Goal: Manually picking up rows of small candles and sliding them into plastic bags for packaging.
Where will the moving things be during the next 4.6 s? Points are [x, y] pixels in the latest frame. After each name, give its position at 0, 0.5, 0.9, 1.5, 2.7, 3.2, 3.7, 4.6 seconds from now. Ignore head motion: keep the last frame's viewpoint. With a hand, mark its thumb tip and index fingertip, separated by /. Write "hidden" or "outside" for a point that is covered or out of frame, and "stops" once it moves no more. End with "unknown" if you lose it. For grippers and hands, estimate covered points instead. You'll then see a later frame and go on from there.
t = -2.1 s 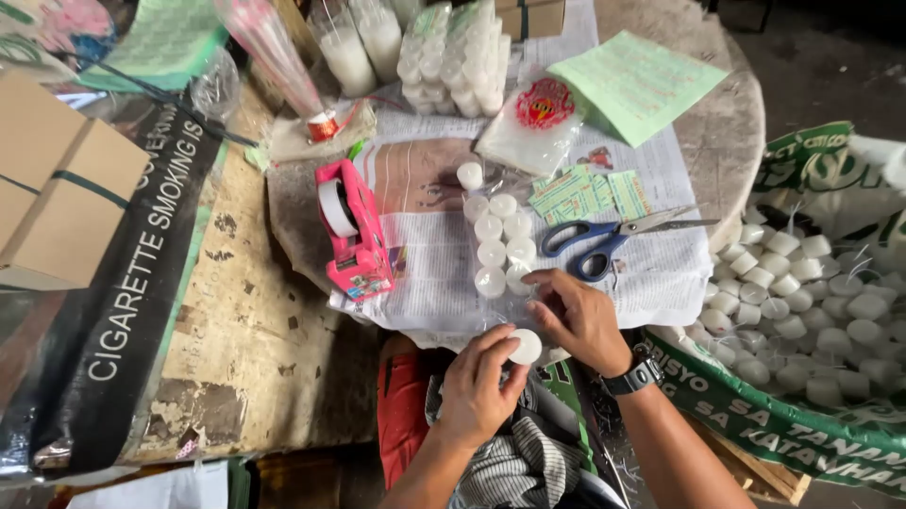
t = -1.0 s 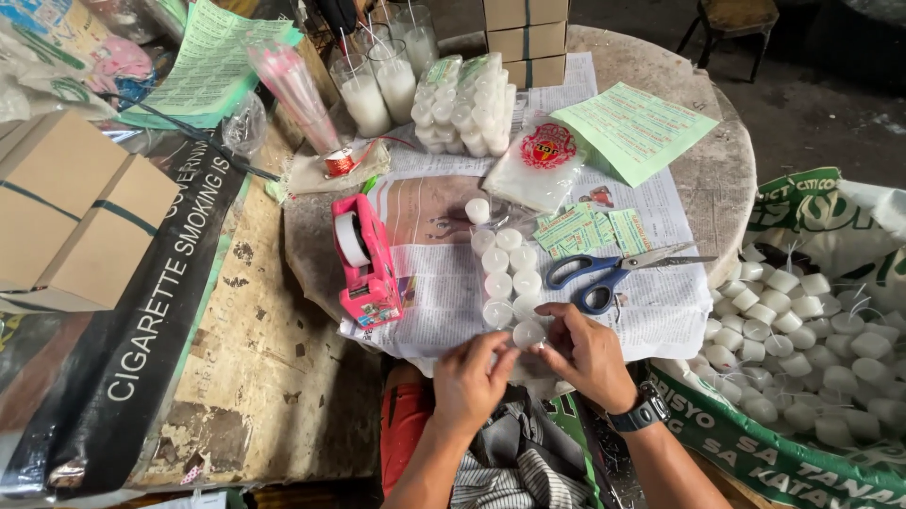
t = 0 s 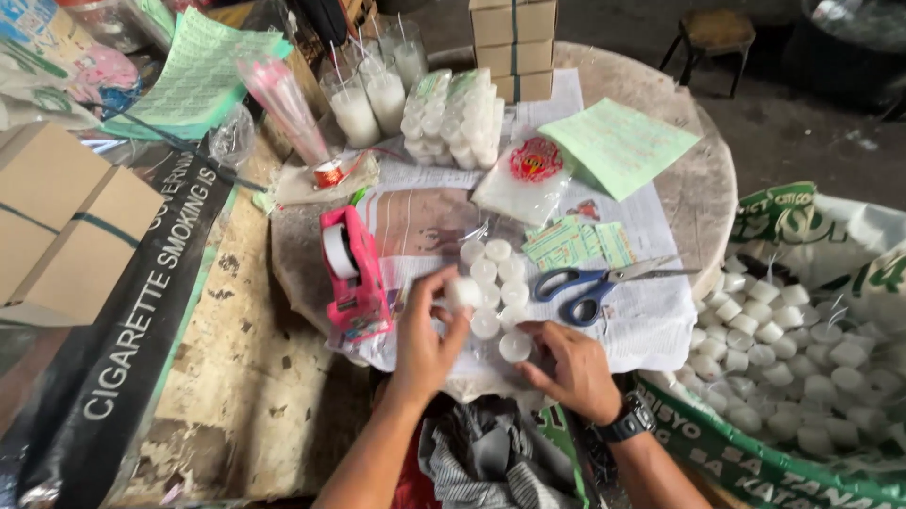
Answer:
small white candle: [463, 294] [492, 364] [480, 356] [481, 354] [479, 343] [480, 358] [480, 352] [487, 341]
left hand: [466, 309]/[453, 272] [505, 375]/[487, 366] [496, 364]/[486, 355] [465, 351]/[461, 352] [486, 362]/[465, 360] [491, 378]/[458, 384] [492, 373]/[468, 378] [479, 363]/[474, 356]
right hand: [518, 365]/[523, 330] [518, 364]/[516, 334] [518, 358]/[514, 332] [501, 379]/[504, 347] [524, 355]/[529, 352] [521, 371]/[532, 372] [526, 372]/[533, 371] [521, 361]/[523, 330]

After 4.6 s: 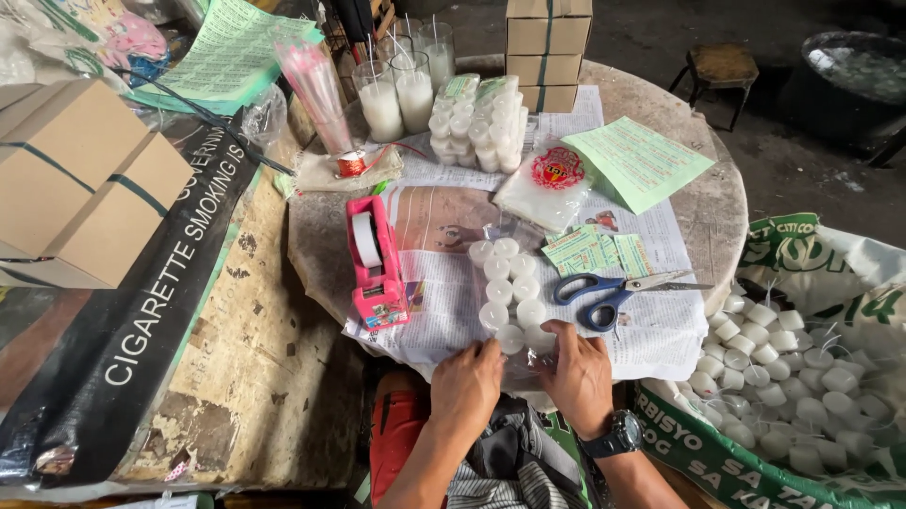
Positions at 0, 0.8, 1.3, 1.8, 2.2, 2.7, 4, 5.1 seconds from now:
clear plastic bag of candles: [511, 296] [508, 296] [504, 295] [502, 286] [505, 288] [503, 289] [496, 275] [496, 275]
small white candle: [539, 338] [527, 336] [520, 336] [514, 329] [520, 330] hidden hidden hidden
small white candle: [510, 338] [496, 342] [491, 342] [486, 335] [490, 334] [491, 336] [486, 319] [486, 319]
left hand: [500, 359]/[496, 352] [464, 327]/[452, 308] [486, 286]/[479, 277] [471, 274]/[458, 259] [510, 409]/[459, 352] [493, 356]/[471, 344] [478, 292]/[462, 255] [416, 298]/[441, 244]
right hand: [540, 361]/[547, 330] [572, 305]/[570, 276] [536, 295]/[527, 273] [555, 299]/[551, 267] [509, 393]/[548, 347] [529, 353]/[542, 341] [562, 271]/[555, 263] [607, 204]/[593, 195]

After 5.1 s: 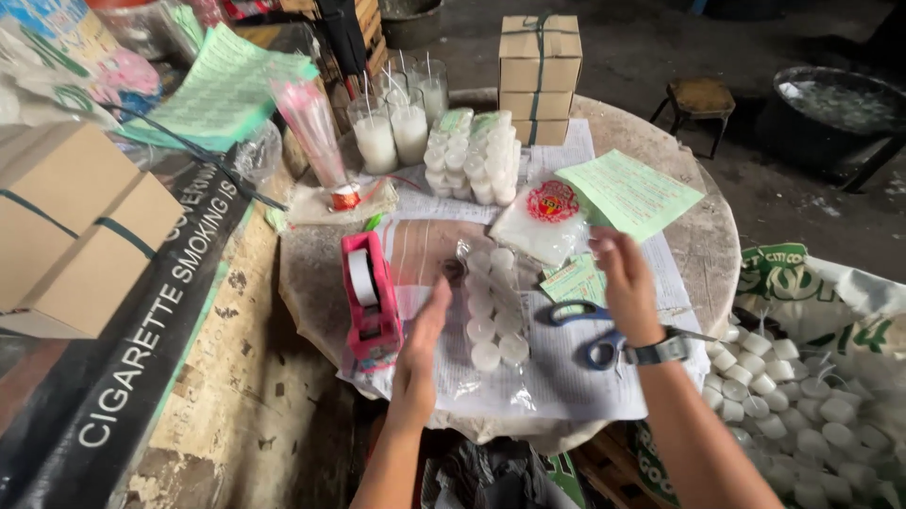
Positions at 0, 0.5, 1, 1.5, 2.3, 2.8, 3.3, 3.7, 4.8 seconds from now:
small green paper label: hidden [571, 281] [595, 313] [546, 448] [492, 397] [504, 359] [490, 365] [492, 358] [492, 348]
left hand: [420, 348]/[442, 287] outside [466, 503]/[476, 497] [517, 464]/[518, 463] [476, 418]/[471, 440] [493, 393]/[494, 405] [493, 397]/[486, 406] [493, 387]/[492, 400] [504, 414]/[503, 389]
right hand: [606, 244]/[591, 234] [563, 275]/[588, 267] [627, 298]/[619, 286] [575, 428]/[571, 419] [516, 404]/[514, 404] [517, 402]/[504, 390] [518, 401]/[512, 389] [515, 404]/[509, 394] [526, 398]/[516, 388]

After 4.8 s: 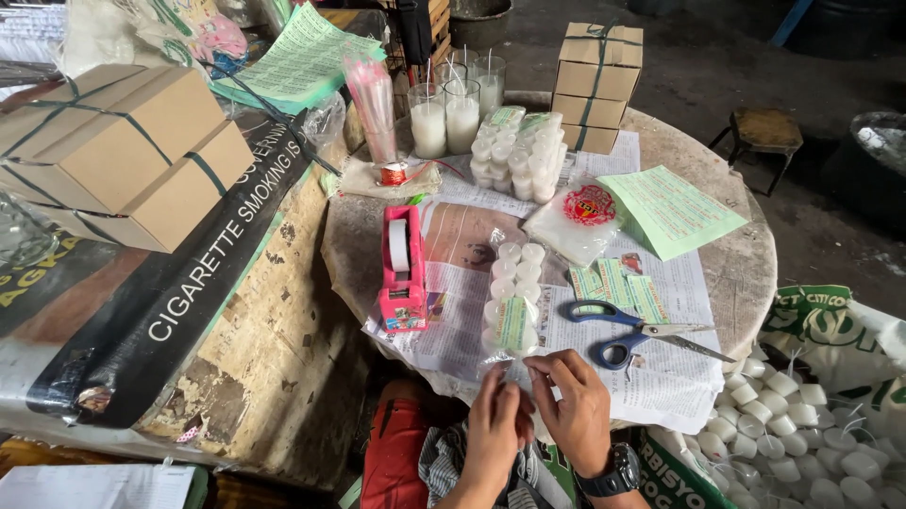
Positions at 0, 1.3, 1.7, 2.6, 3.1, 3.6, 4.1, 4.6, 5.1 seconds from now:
clear plastic bag of candles: [514, 300] [515, 303] [510, 319] [541, 375] [519, 348] [518, 340] [517, 332] stops
small green paper label: [512, 322] [518, 310] [523, 328] [554, 356] hidden hidden hidden hidden hidden
left hand: [514, 384]/[517, 364] [480, 371]/[482, 370] [534, 407]/[525, 407] [481, 398]/[494, 351] [457, 351]/[453, 326] [466, 363]/[457, 340] [474, 370]/[449, 350] [456, 356]/[461, 356] [454, 354]/[460, 336]
right hand: [537, 371]/[530, 360] [517, 400]/[553, 346] [521, 382]/[522, 356] [621, 381]/[592, 378] [596, 315]/[590, 326] [655, 302]/[657, 287] [596, 343]/[601, 326] [587, 353]/[591, 350] [600, 338]/[601, 315]

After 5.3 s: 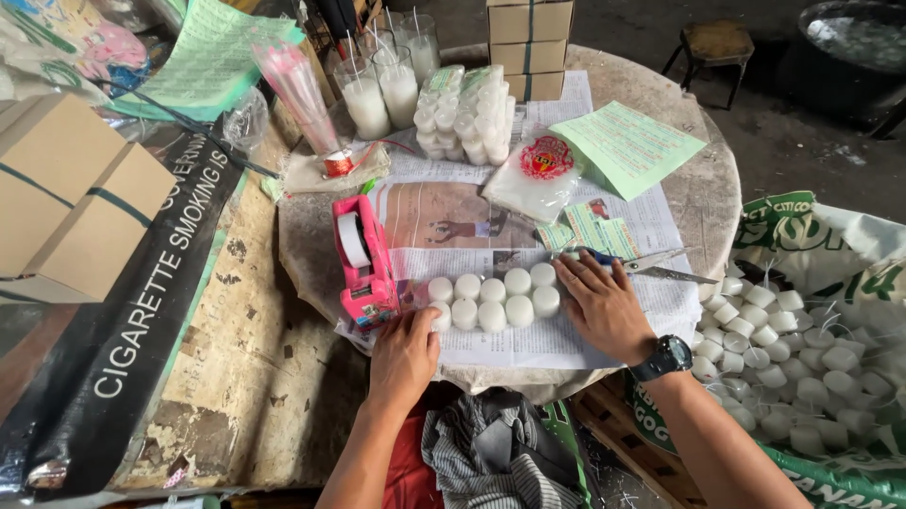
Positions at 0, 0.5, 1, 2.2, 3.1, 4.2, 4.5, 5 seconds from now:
left hand: [434, 335]/[437, 314] [436, 337]/[432, 332] [430, 342]/[434, 335] [447, 328]/[443, 332] [464, 327]/[476, 327] [425, 329]/[423, 328] [425, 331]/[423, 330] [425, 341]/[425, 338]
right hand: [569, 302]/[555, 262] [570, 300]/[551, 258] [563, 294]/[551, 260] [548, 308]/[547, 305] [546, 310]/[544, 310] [563, 306]/[562, 306] [563, 306]/[564, 306] [561, 315]/[566, 314]

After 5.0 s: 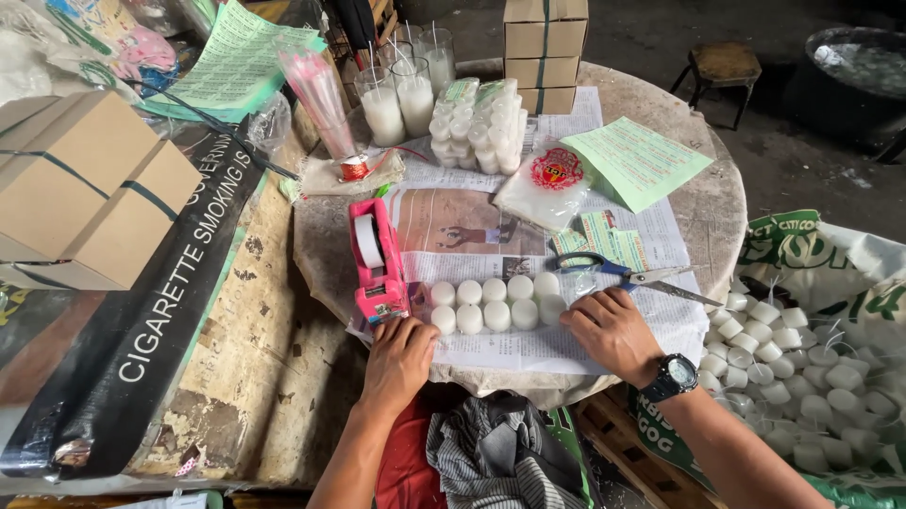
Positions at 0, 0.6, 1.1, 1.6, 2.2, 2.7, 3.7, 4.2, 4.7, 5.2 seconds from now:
left hand: [433, 340]/[434, 338] [433, 339]/[432, 334] [430, 337]/[424, 339] [425, 338]/[419, 343] [422, 334]/[421, 339] [422, 329]/[421, 331] [367, 263]/[358, 272] [357, 260]/[353, 271] [375, 315]/[371, 316] [382, 310]/[384, 317]

